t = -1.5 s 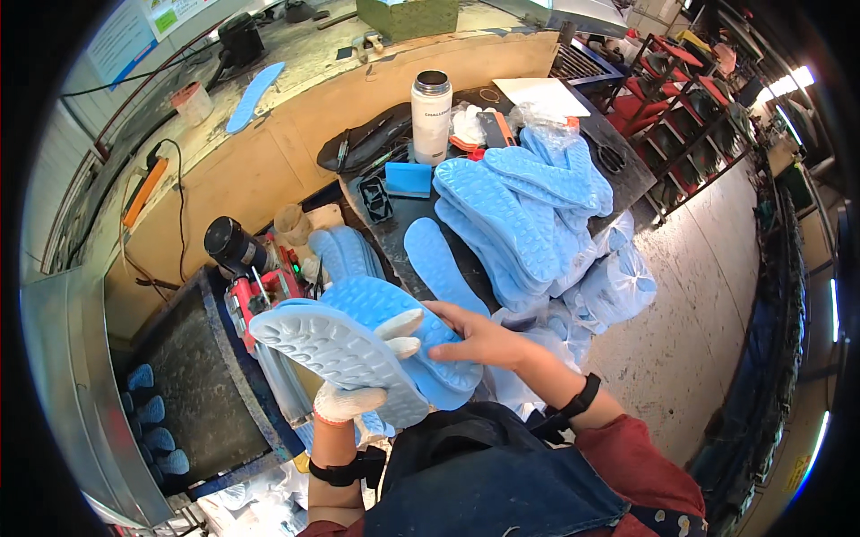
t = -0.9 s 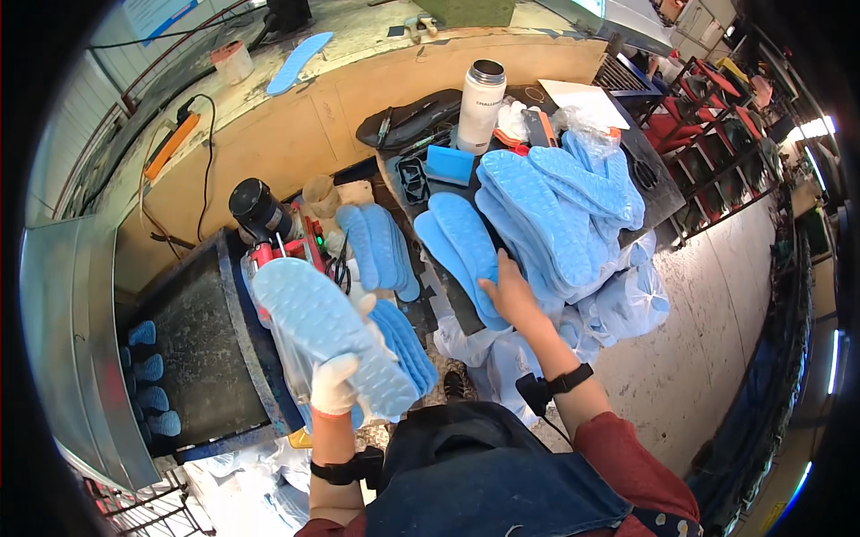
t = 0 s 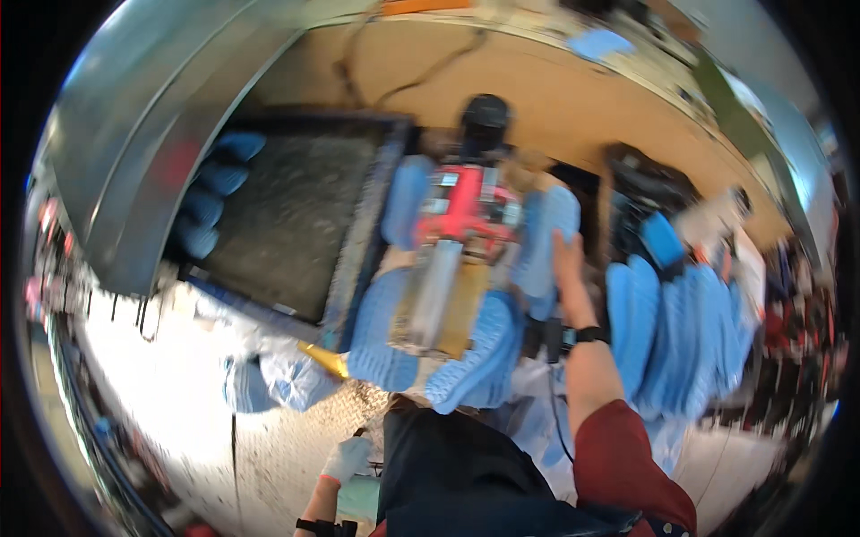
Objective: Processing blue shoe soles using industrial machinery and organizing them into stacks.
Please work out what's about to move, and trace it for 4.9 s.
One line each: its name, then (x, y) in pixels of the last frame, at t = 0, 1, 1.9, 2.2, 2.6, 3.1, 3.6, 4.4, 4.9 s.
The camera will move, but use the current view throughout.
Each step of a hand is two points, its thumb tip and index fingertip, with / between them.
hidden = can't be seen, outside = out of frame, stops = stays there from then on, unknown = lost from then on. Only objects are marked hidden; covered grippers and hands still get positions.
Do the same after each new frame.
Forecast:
blue shoe sole: (473, 352) (473, 352) (473, 352) (473, 352) (472, 355) (410, 387) (396, 378) stops
blue shoe sole: hidden hidden (487, 370) (487, 370) (485, 375) (471, 355) (453, 368) (529, 309) (458, 307)
left hand: (376, 443)/(377, 437) (399, 446)/(397, 444) (305, 375)/(308, 372) (388, 398)/(396, 377) (471, 347)/(464, 316) (416, 348)/(424, 329) (439, 355)/(453, 343) (392, 330)/(388, 316) (394, 305)/(421, 236)
right hand: (570, 232)/(585, 233) (552, 412)/(551, 401) (528, 429)/(530, 418) (501, 353)/(525, 340) (493, 359)/(505, 355) (469, 362)/(481, 353) (448, 366)/(462, 349) (525, 347)/(534, 325) (520, 354)/(520, 341)

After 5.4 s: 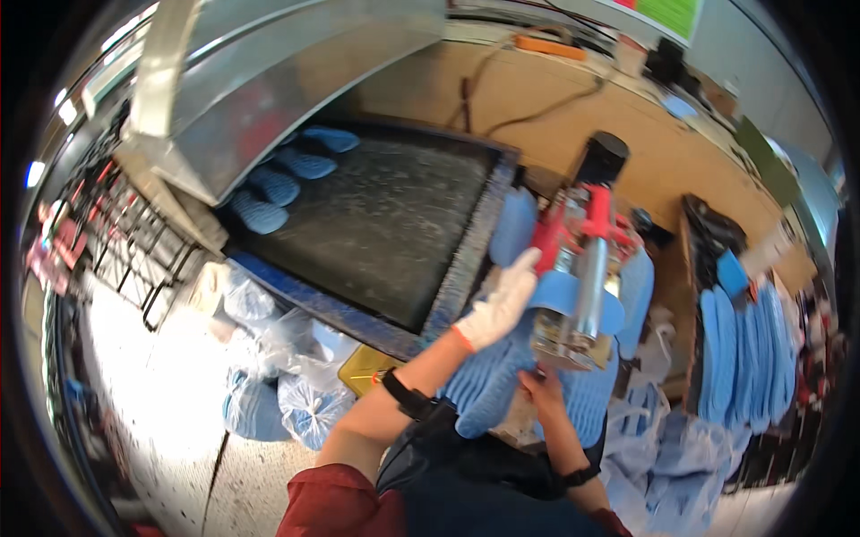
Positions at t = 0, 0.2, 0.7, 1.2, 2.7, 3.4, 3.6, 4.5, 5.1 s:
blue shoe sole: (496, 387) (501, 383) (607, 372) (640, 378) (550, 288) (374, 204) (367, 199) (363, 206) (363, 206)
blue shoe sole: (563, 294) (553, 291) (422, 319) (373, 241) (328, 240) stops
small stack of blue soles: (636, 295) (636, 295) (636, 295) (636, 295) (636, 295) (636, 295) (636, 295) (623, 276) (614, 262)
left hand: (528, 281)/(530, 257) (518, 291)/(527, 268) (367, 283)/(418, 283) (303, 228)/(293, 234) (502, 297)/(519, 273) (355, 189)/(370, 184) (363, 204)/(342, 185) (412, 305)/(403, 270) (392, 305)/(380, 269)
right hand: (518, 372)/(531, 362) (529, 374)/(535, 368) (624, 369)/(619, 353) (644, 379)/(652, 361) (587, 376)/(591, 364) (580, 380)/(583, 378) (577, 383)/(580, 379) (615, 290)/(639, 284) (613, 281)/(623, 272)

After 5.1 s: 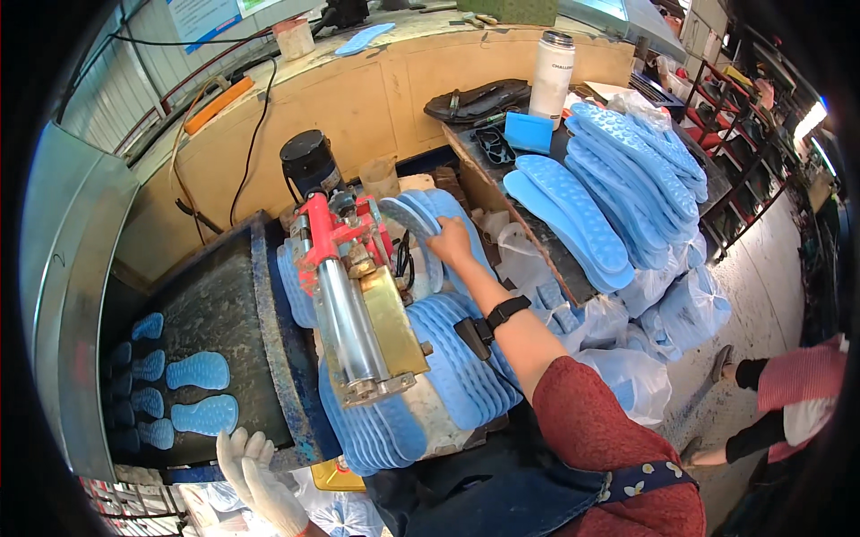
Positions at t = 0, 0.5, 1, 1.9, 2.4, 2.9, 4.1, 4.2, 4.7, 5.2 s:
blue shoe sole: (576, 211) (576, 211) (571, 201) (302, 472) (510, 342) (406, 296) (336, 420) (307, 431) (194, 313) (160, 354)
blue shoe sole: (555, 226) (555, 226) (545, 207) (325, 499) (357, 411) (296, 396) (296, 396) (296, 396) (337, 412) (290, 457)
left hand: (242, 459)/(221, 434) (247, 457)/(223, 434) (261, 463)/(234, 436) (359, 486)/(326, 461) (332, 409)/(314, 388) (280, 395)/(271, 351) (327, 420)/(338, 387) (294, 416)/(321, 390) (204, 302)/(177, 307) (171, 354)/(165, 337)
right hand: (433, 238)/(436, 221) (439, 232)/(451, 213) (563, 232)/(575, 187) (391, 493)/(343, 443) (512, 367)/(501, 310) (468, 287)/(427, 264) (382, 393)/(378, 368) (374, 393)/(377, 346) (394, 403)/(391, 384) (393, 452)/(373, 435)

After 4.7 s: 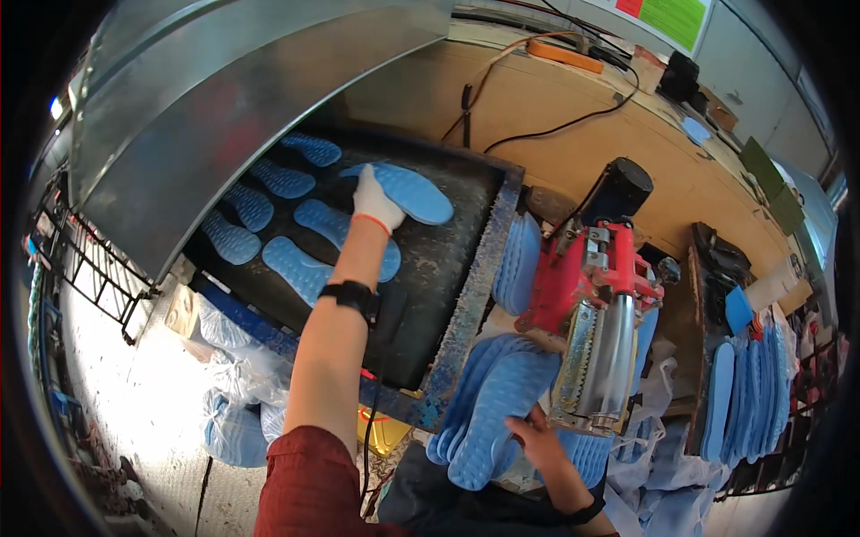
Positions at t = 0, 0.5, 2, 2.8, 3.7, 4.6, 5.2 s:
blue shoe sole: (402, 192) (372, 196) stops
blue shoe sole: (500, 409) (539, 456) (571, 343) (448, 221) (404, 166) stops
blue shoe sole: hidden hidden hidden hidden hidden (545, 309) (567, 335)
left hand: (405, 189)/(367, 166) (380, 215)/(370, 188) (529, 335)/(528, 309) (411, 179)/(430, 183) (464, 377)/(468, 348) (547, 320)/(543, 293) (549, 347)/(562, 311)
right hand: (506, 422)/(508, 402) (533, 478)/(517, 451) (567, 414)/(572, 404) (565, 417)/(580, 399) (566, 400)/(575, 384) (571, 414)/(573, 407) (573, 415)/(575, 409)

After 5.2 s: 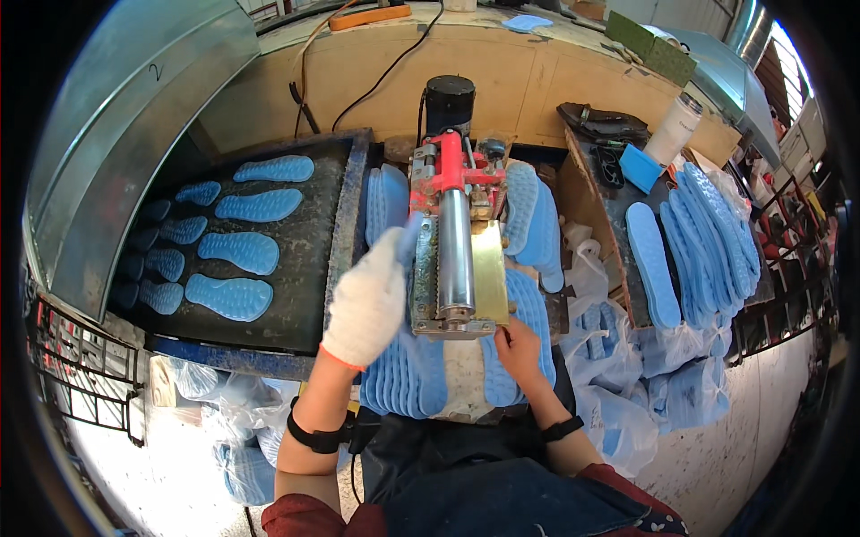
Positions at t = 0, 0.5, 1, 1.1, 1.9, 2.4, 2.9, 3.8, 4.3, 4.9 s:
blue shoe sole: (406, 247) (421, 246) (364, 384) (375, 378) (540, 344) (488, 321) (533, 322) (533, 324) (491, 331) (490, 317)
left hand: (391, 264)/(391, 228) (409, 261)/(419, 246) (334, 339)/(351, 290) (340, 347)/(353, 295) (328, 302)/(319, 280) (323, 307)/(306, 280) (348, 310)/(355, 309) (354, 316)/(357, 319) (339, 327)/(347, 308) (341, 323)/(336, 283)
right hand: (499, 329)/(498, 323) (499, 330)/(499, 323) (475, 351)/(473, 340) (454, 378)/(445, 360) (545, 342)/(545, 317) (482, 323)/(503, 291) (494, 325)/(516, 296) (500, 331)/(517, 298) (480, 328)/(500, 300) (485, 324)/(503, 294)

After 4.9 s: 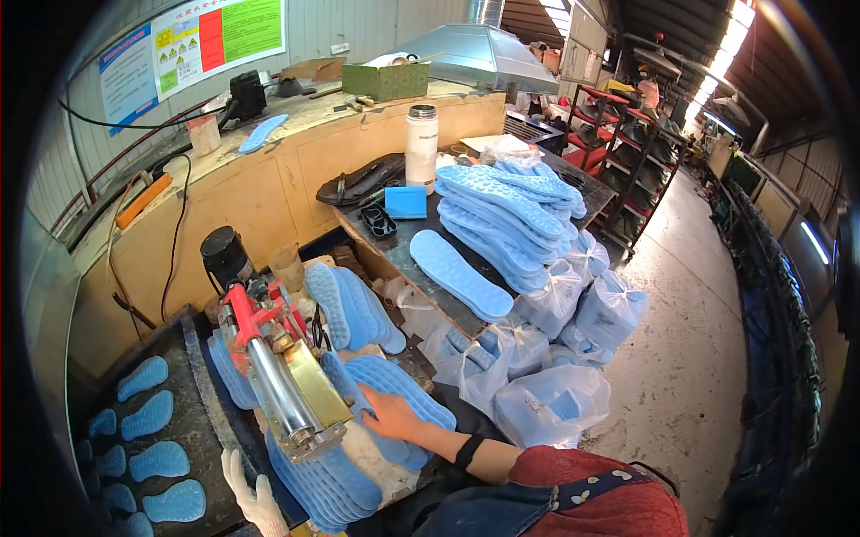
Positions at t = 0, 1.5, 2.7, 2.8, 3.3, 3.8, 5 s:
blue shoe sole: (363, 405) (372, 408) (376, 405) (374, 407) (380, 407) (368, 407) (366, 414)
blue shoe sole: (503, 197) (503, 197) (503, 197) (503, 197) (503, 197) (503, 197) (487, 164)
left hand: (258, 480)/(232, 453) (251, 490)/(197, 476) (257, 481)/(242, 459) (257, 483)/(239, 460) (256, 481)/(205, 466) (253, 477)/(213, 459) (248, 480)/(214, 458)
right hand: (364, 413)/(360, 382) (368, 416)/(365, 384) (372, 411)/(367, 379) (370, 412)/(365, 380) (373, 413)/(368, 380) (365, 406)/(366, 379) (497, 171)/(509, 141)

